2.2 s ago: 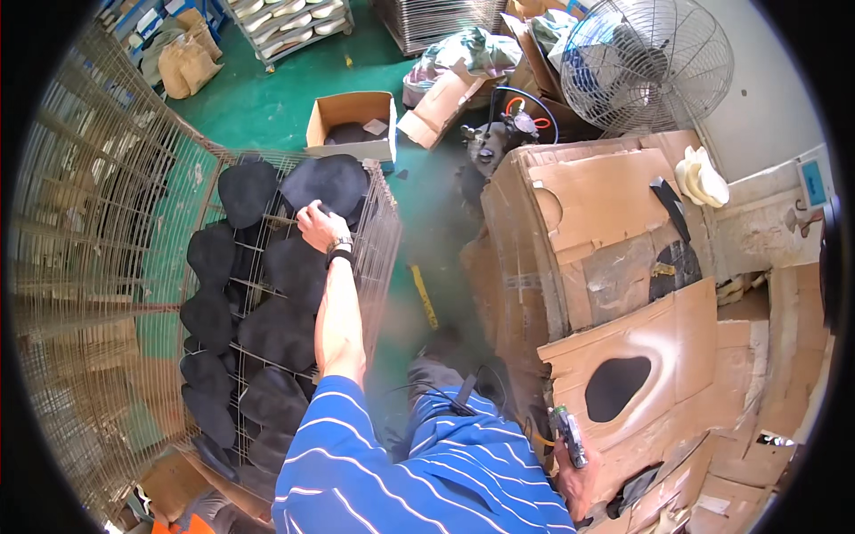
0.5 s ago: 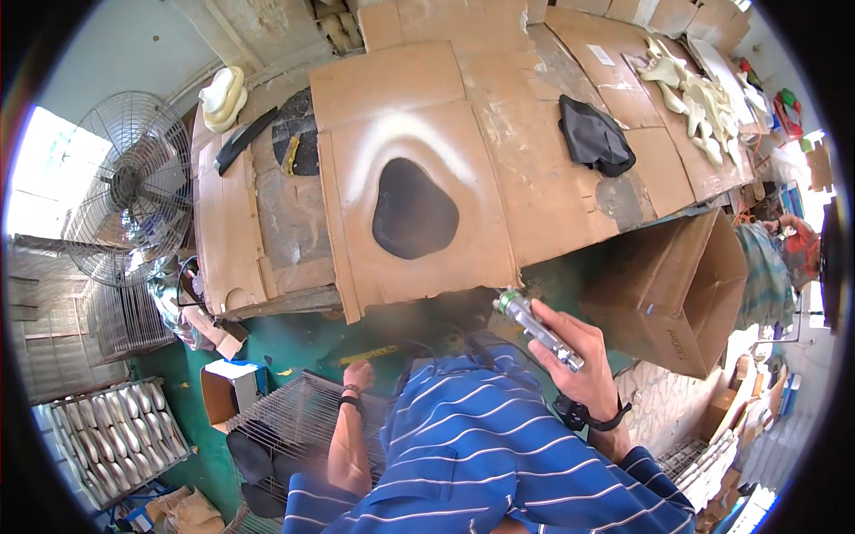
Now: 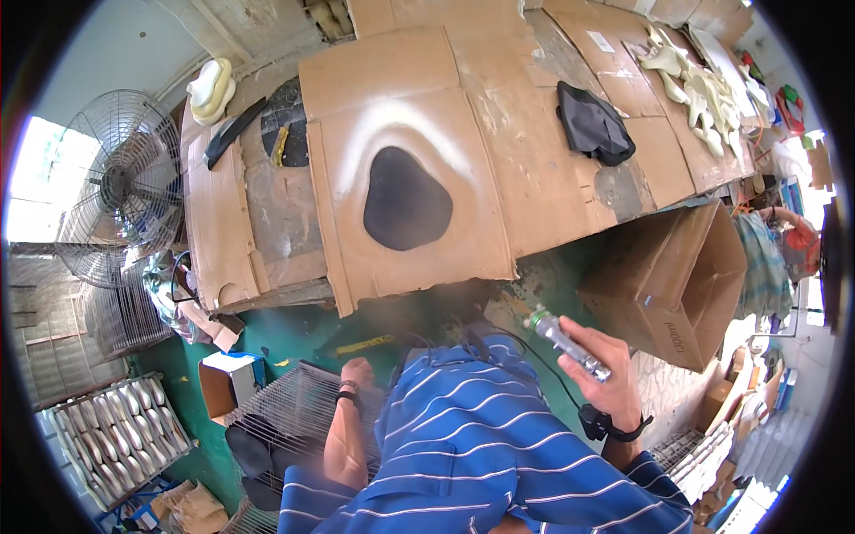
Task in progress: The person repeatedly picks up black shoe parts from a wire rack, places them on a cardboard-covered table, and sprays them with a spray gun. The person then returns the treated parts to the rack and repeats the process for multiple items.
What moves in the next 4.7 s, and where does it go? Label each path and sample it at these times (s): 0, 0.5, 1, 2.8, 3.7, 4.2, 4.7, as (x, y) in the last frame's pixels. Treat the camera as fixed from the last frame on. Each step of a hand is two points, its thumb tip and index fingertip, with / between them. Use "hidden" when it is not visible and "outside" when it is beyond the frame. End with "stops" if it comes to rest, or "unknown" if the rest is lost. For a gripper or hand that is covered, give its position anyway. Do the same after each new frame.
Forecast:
metal spray gun: (566, 344) (562, 341) (583, 332) (545, 302) (503, 175) (463, 306) hidden
black saddle-shaped fabric piece: (405, 202) (405, 202) (405, 202) (351, 159) (354, 417) (316, 443) (331, 445)
left hand: (366, 362)/(367, 359) (366, 349)/(366, 345) (371, 277)/(366, 274) (318, 175)/(315, 167) (352, 439)/(333, 431) (335, 461)/(309, 449) outside
right hand: (563, 359)/(565, 319) (560, 356)/(560, 314) (579, 348)/(581, 304) (544, 321)/(541, 282) (472, 206)/(472, 197) (335, 378)/(334, 389) (304, 406)/(303, 408)

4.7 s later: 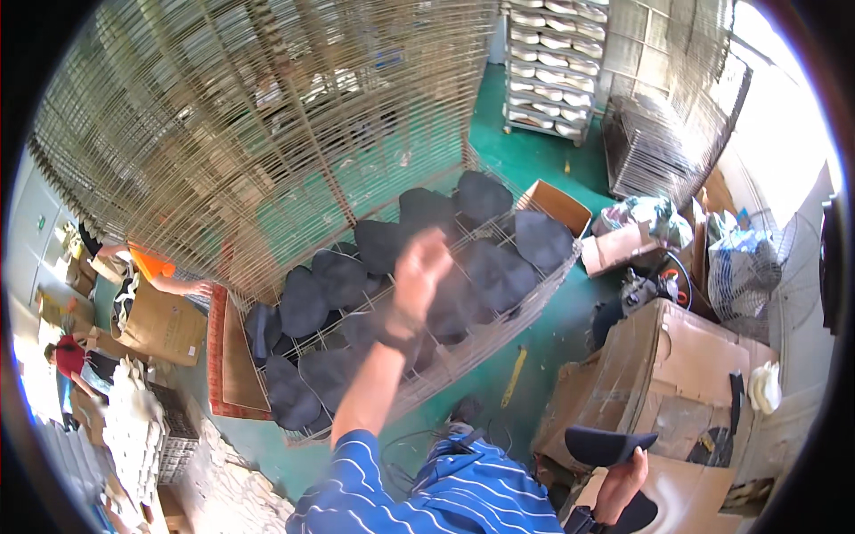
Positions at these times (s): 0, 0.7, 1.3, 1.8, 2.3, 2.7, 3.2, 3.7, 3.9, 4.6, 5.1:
black saddle-shaped fabric piece: (605, 446) (592, 414) (594, 427) (603, 448) (628, 443) (616, 441) (505, 433) (327, 303) (272, 277) (262, 315) (276, 301)
hinged wire rack shelf: (287, 127) (294, 100) (306, 118) (377, 252) (406, 295) stops
left hand: (448, 255)/(445, 238) (273, 101)/(261, 80) (295, 129)/(284, 109) (424, 353)/(413, 330) (560, 438)/(562, 435) (567, 422)/(581, 408) (468, 417)/(478, 397) (312, 302)/(310, 301) (264, 281)/(261, 277) (263, 332)/(247, 347) (418, 330)/(417, 317)
right hand: (641, 451)/(638, 444) (623, 429)/(618, 426) (625, 438)/(622, 442) (628, 455)/(623, 458) (644, 458)/(639, 446) (638, 464)/(633, 446) (568, 462)/(556, 460) (541, 489)/(541, 487) (529, 489)/(531, 487) (519, 484)/(522, 481) (513, 502)/(514, 503)

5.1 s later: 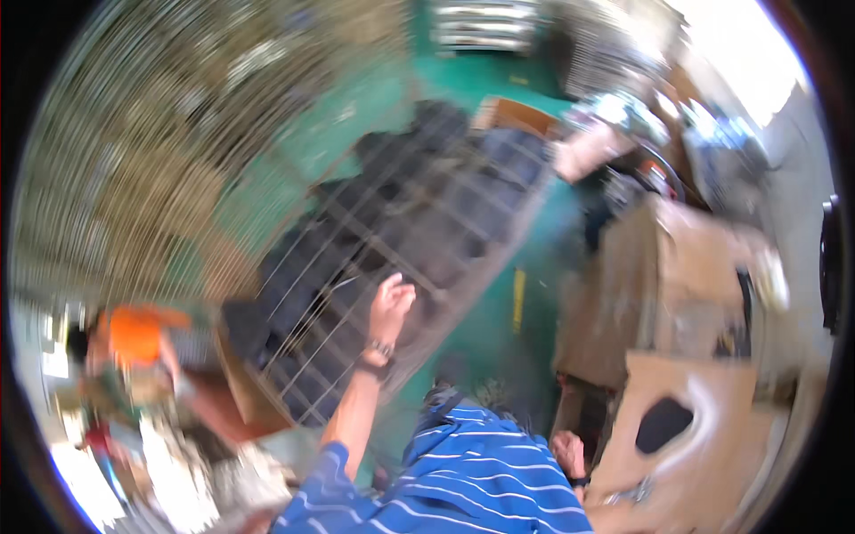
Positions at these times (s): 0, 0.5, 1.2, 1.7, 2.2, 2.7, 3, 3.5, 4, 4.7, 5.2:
metal spray gun: (633, 493) (633, 493) (633, 503) outside (646, 527) outside (655, 525) (637, 533) (637, 531) outside outside
left hand: (402, 298)/(396, 284) (479, 354)/(483, 343) (468, 345)/(469, 339) (616, 359)/(624, 362) (610, 359)/(617, 361) (606, 359)/(613, 364) (606, 359)/(613, 364) (606, 357)/(613, 363) (606, 357)/(612, 362) (629, 353)/(635, 348) (649, 397)/(654, 393)
right hand: (556, 439)/(557, 438) (608, 489)/(611, 490) (622, 500)/(618, 505) outside (623, 531)/(650, 527) outside (636, 523)/(659, 523) (619, 531)/(640, 529) (621, 530)/(639, 528) outside outside

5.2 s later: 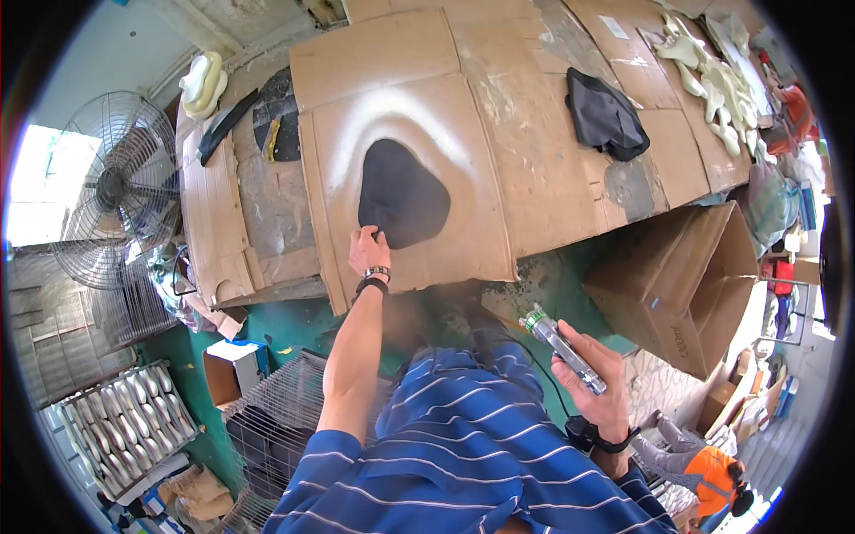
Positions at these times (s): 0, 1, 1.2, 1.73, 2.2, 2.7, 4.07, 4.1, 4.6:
metal spray gun: (562, 350) (537, 308) (499, 303) (375, 389) (332, 455) (343, 466) (537, 335) (537, 330) (560, 351)
black saddle-shaped fabric piece: (402, 196) (312, 233) (274, 356) outside outside outside hidden hidden hidden
left hand: (381, 235)/(373, 230) (311, 247)/(311, 235) (290, 372)/(284, 350) outside outside (445, 533)/(450, 526) (384, 388)/(383, 382) (383, 387)/(382, 381) (354, 360)/(353, 354)
right hand: (556, 368)/(562, 324) (536, 326)/(528, 290) (505, 318)/(490, 286) (388, 402)/(375, 388) (344, 465)/(329, 448) (356, 474)/(344, 461) (535, 358)/(530, 310) (535, 349)/(532, 302) (552, 368)/(558, 327)

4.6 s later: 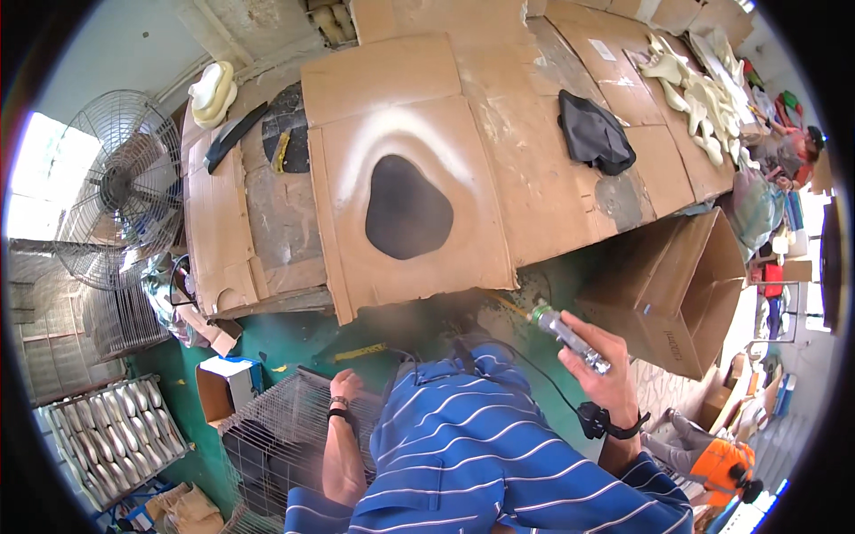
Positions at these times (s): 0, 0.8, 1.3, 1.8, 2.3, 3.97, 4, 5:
metal spray gun: (569, 338) (563, 338) (598, 330) (584, 313) (565, 273) (529, 167) (514, 174) (376, 357)
black saddle-shaped fabric piece: (406, 210) (406, 210) (406, 210) (410, 207) (402, 211) (289, 477) (292, 490) outside
left hand: (353, 373)/(351, 368) (364, 369)/(363, 365) (368, 301)/(366, 296) (382, 242)/(376, 238) (377, 244)/(358, 246) (311, 491)/(302, 484) (314, 502)/(303, 495) outside
right hand: (562, 355)/(566, 315) (561, 350)/(563, 309) (592, 347)/(595, 307) (580, 329)/(583, 291) (563, 287)/(561, 252) (527, 180)/(518, 173) (520, 188)/(509, 181) (398, 360)/(386, 359)

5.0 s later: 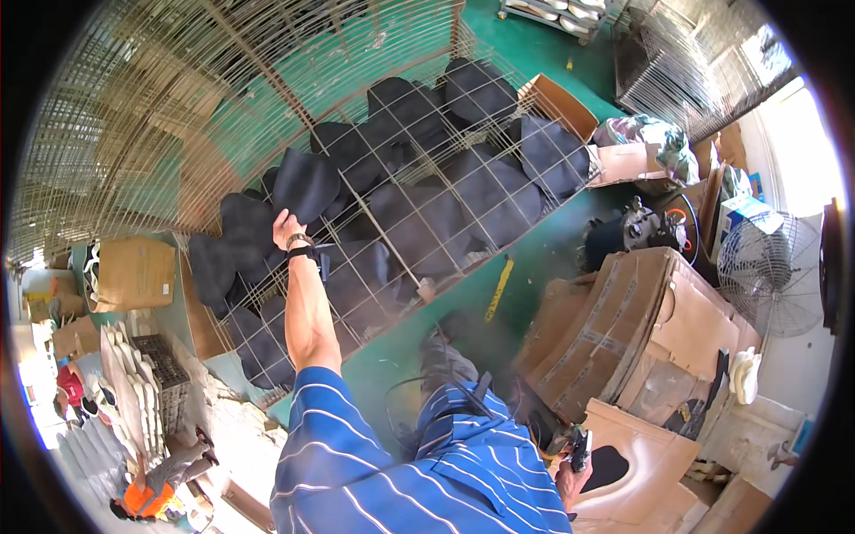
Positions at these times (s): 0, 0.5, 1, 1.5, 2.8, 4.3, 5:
metal spray gun: (577, 447) (565, 462) (552, 514) outside outside outside outside
left hand: (293, 214)/(283, 209) (308, 210)/(290, 219) (542, 386)/(548, 376) (511, 361)/(509, 358) (531, 348)/(528, 348) (590, 418)/(594, 414) (603, 424)/(605, 416)
right hand: (566, 463)/(569, 450) (551, 472)/(576, 455) (535, 522)/(551, 509) outside outside outside outside

